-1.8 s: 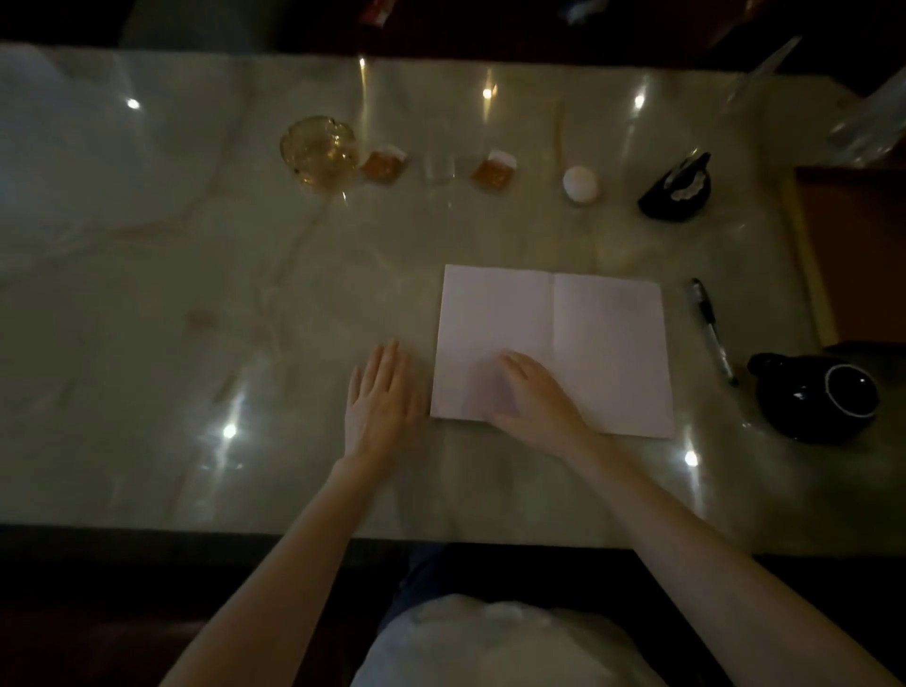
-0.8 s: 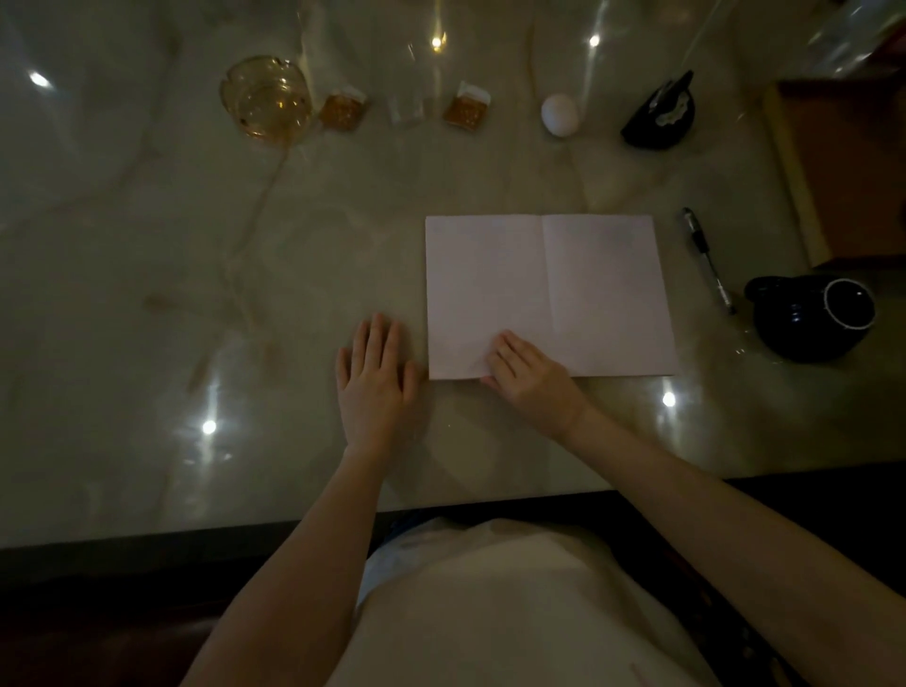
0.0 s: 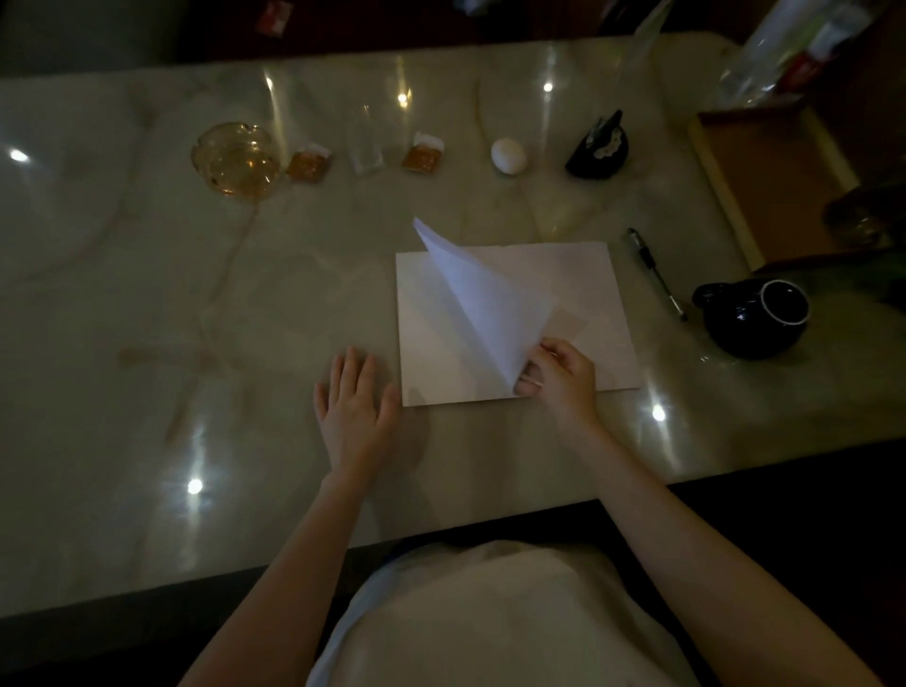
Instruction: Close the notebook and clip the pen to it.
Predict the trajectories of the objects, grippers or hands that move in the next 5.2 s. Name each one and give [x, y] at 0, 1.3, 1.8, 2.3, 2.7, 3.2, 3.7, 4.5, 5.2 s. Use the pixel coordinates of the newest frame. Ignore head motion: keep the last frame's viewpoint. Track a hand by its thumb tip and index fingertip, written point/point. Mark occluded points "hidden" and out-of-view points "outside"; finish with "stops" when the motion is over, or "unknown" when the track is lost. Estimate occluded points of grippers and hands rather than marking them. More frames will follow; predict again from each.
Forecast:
red and white notebook: [515, 320] [597, 304] [597, 302] [585, 303] [585, 303] [585, 303] [575, 317] [577, 316] [582, 310]
black pen: [657, 273] [657, 273] [657, 273] [646, 253] [639, 251] [645, 287] [612, 250] [576, 180] [545, 197]
left hand: [389, 387]/[365, 354] [613, 335]/[585, 271] [675, 357]/[636, 308] [655, 358]/[630, 310] [656, 358]/[624, 318] [620, 288]/[617, 281] [548, 274]/[520, 233] [526, 257]/[527, 239] [533, 259]/[540, 236]
right hand: [529, 351]/[526, 349] [635, 375]/[650, 368] [686, 329]/[681, 317] [656, 248]/[655, 234] [647, 247]/[644, 237] [638, 253]/[637, 247] [612, 218]/[615, 213] [594, 158]/[600, 153] [542, 185]/[544, 163]

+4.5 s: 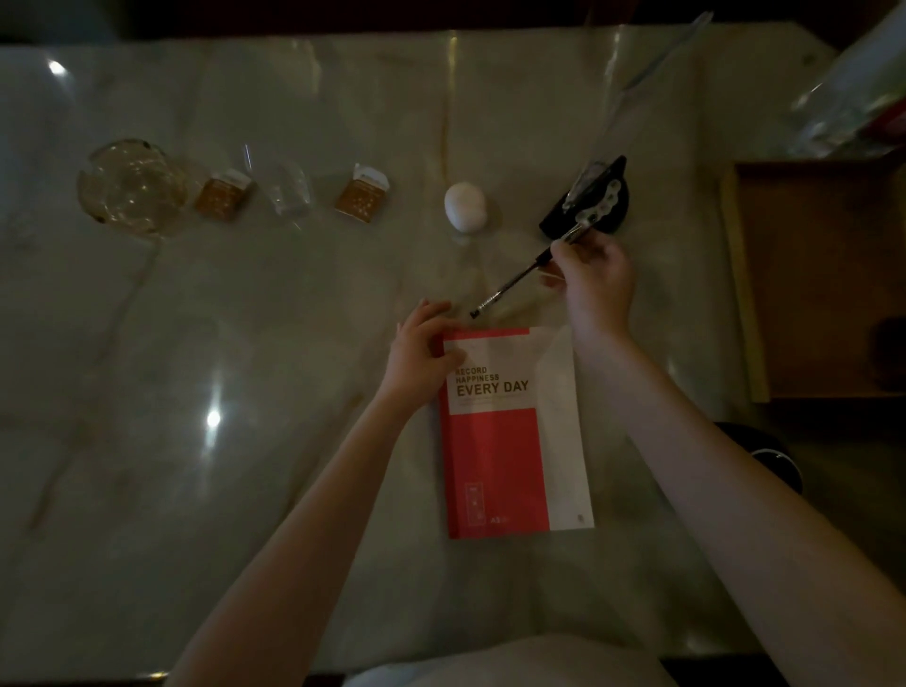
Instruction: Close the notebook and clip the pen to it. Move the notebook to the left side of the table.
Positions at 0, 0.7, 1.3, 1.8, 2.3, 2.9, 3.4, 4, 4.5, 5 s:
red and white notebook: [514, 428] [513, 434] [517, 441] [515, 441] [514, 440] [508, 440] [512, 438] [472, 425] [281, 413] [116, 402]
black pen: [531, 268] [487, 285] [470, 321] [464, 322] [464, 323] [463, 338] [470, 335] [442, 319] [232, 297] [39, 283]
left hand: [459, 351]/[466, 326] [464, 360]/[471, 339] [473, 358]/[479, 338] [472, 354]/[475, 335] [470, 352]/[474, 329] [472, 470]/[428, 405] [460, 465]/[461, 438] [434, 489]/[402, 422] [221, 481]/[208, 411] [50, 471]/[49, 400]
right hand: [556, 244]/[570, 233] [488, 267]/[497, 233] [466, 297]/[463, 282] [460, 321]/[460, 308] [468, 320]/[463, 305] [537, 456]/[566, 399] [542, 467]/[575, 414] [535, 447]/[539, 406] [338, 454]/[342, 439] [166, 439]/[163, 434]

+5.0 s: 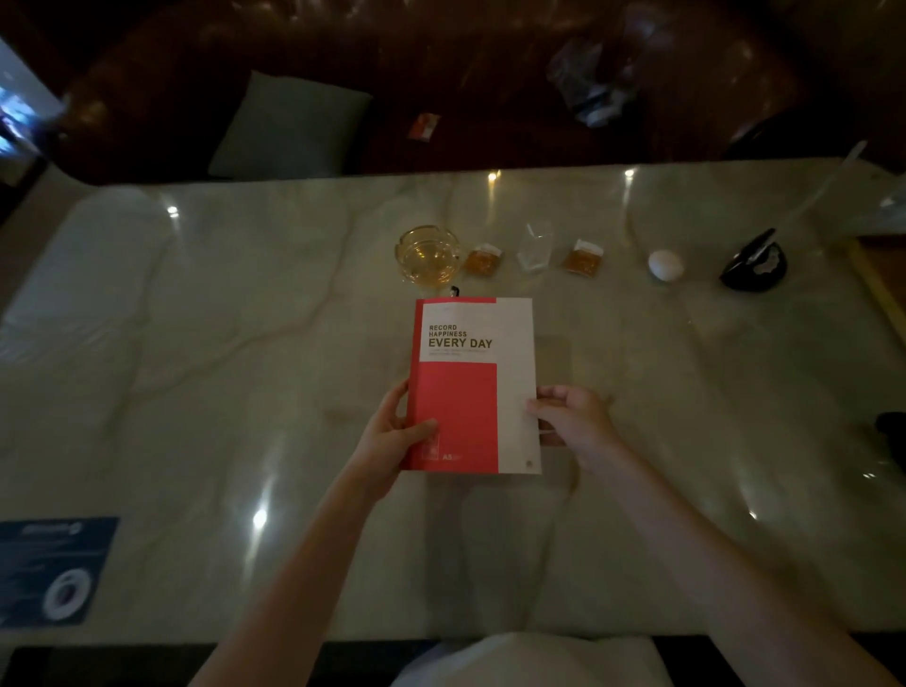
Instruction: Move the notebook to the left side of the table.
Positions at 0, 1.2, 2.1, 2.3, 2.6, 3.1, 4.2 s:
red and white notebook: [471, 382] [228, 353] [80, 354] [68, 360] [61, 367] [61, 368] [59, 347]
black pen: [454, 292] [144, 262] outside outside outside outside outside
left hand: [439, 427]/[423, 380] [149, 393]/[147, 347] outside outside outside outside [82, 331]/[86, 287]
right hand: [525, 403]/[523, 400] [239, 370]/[254, 362] [70, 357]/[86, 353] [60, 361]/[73, 358] [36, 367]/[52, 373] [43, 372]/[65, 369] [134, 336]/[176, 315]

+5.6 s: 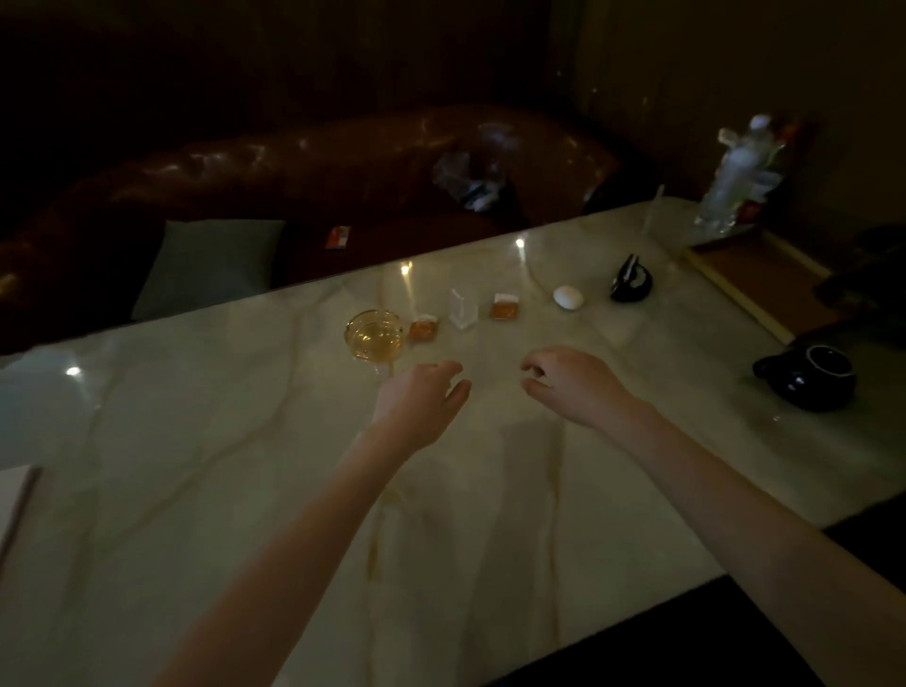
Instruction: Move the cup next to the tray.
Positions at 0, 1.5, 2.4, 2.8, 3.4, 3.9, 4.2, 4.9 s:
black cup with white inside: [813, 377] [813, 377] [817, 373] [814, 353] [799, 342] [808, 357] [809, 367] [813, 366]
left hand: [470, 378]/[461, 364] [736, 394]/[702, 373] [742, 395]/[699, 372] [744, 395]/[701, 372] [746, 397]/[699, 374] [733, 400]/[697, 375] [730, 402]/[699, 373] [746, 385]/[705, 374]
right hand: [521, 373]/[520, 360] [771, 346]/[767, 350] [746, 370]/[768, 370] [755, 334]/[762, 334] [825, 339]/[816, 347] [858, 385]/[855, 377] [860, 406]/[856, 396] [840, 390]/[835, 393]

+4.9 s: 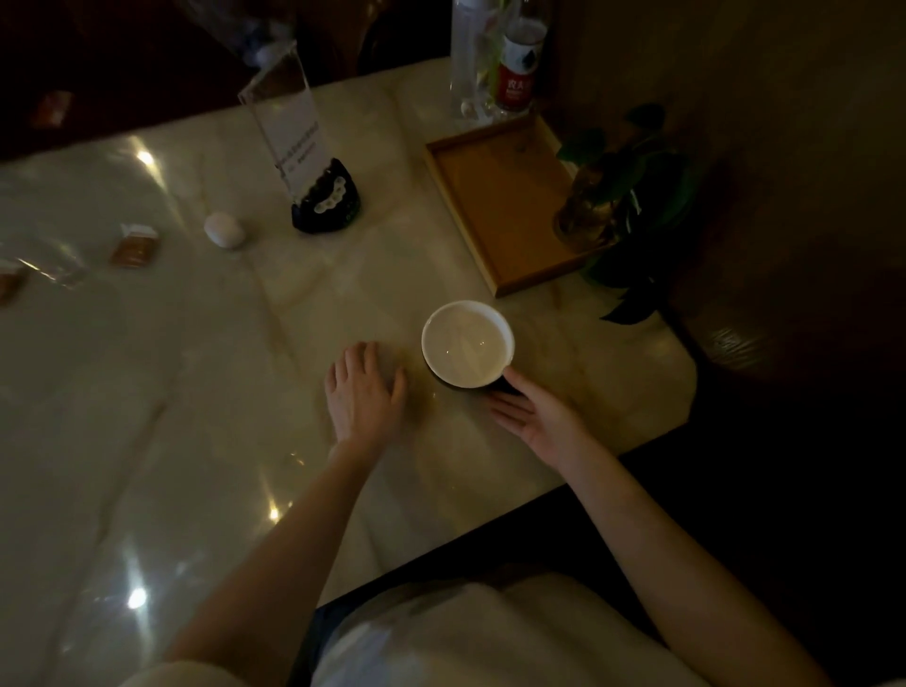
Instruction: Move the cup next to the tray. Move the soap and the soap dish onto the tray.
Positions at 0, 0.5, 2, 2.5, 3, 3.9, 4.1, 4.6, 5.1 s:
black cup with white inside: [467, 346] [490, 339] [535, 304] [538, 291] stops
white oval soap: [224, 229] [224, 229] [224, 229] [224, 229] [224, 229] [224, 229] [226, 224] [229, 223] [232, 177]
clear sign holder with black base: [326, 200] [326, 200] [326, 200] [326, 200] [326, 200] [324, 201] [325, 203] [331, 205] [345, 157]
left hand: [400, 367]/[371, 347] [424, 352]/[395, 319] [425, 354]/[395, 319] [423, 357]/[395, 318] [386, 355]/[373, 311] [237, 226]/[208, 190] [239, 232]/[208, 205] [249, 234]/[212, 206] [258, 189]/[216, 154]
right hand: [500, 375]/[498, 377] [535, 348]/[528, 350] [576, 292]/[592, 301] [554, 354]/[551, 351] [419, 335]/[427, 300] [287, 223]/[342, 158] [283, 223]/[331, 171] [289, 225]/[337, 171] [292, 181]/[347, 129]

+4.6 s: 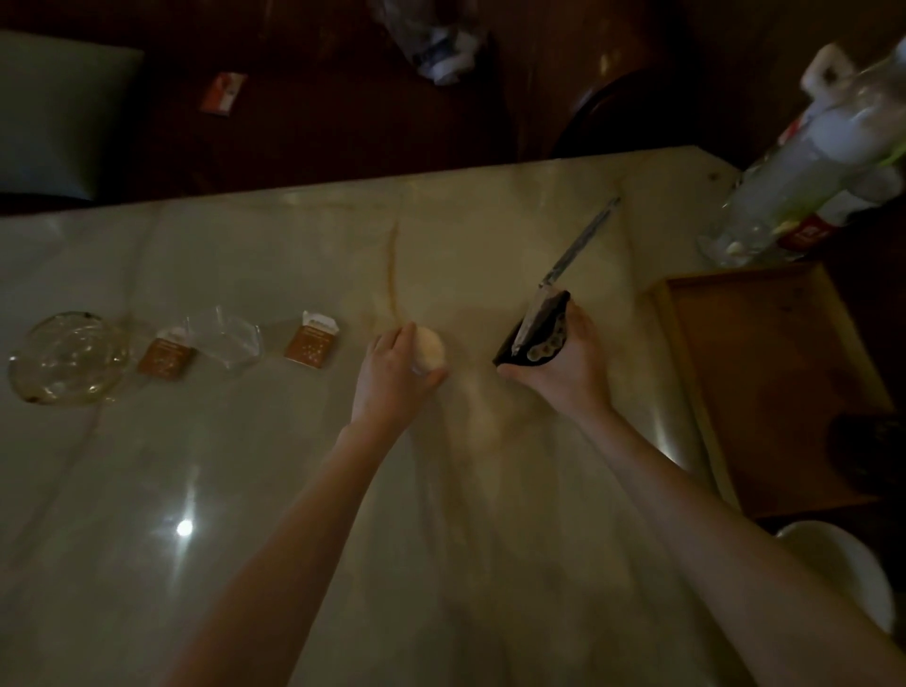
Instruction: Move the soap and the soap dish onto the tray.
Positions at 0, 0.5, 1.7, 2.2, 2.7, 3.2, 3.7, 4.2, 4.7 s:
white oval soap: [426, 348] [478, 348] [726, 317] [704, 309] stops
clear sign holder with black base: [535, 333] [605, 326] [791, 301] [776, 303] [774, 306] [777, 306] [773, 308] [774, 303] [774, 300]
left hand: [445, 367]/[408, 318] [506, 372]/[459, 306] [747, 325]/[713, 279] [725, 329]/[688, 288] [728, 328]/[684, 280] [677, 348]/[625, 303] [667, 348]/[623, 303] stops
right hand: [493, 365]/[557, 300] [550, 368]/[623, 297] [752, 308]/[845, 277] [744, 306]/[840, 278] [742, 313]/[837, 278] [753, 329]/[839, 305] [758, 323]/[834, 307] [755, 312]/[829, 304] [753, 306]/[827, 304]

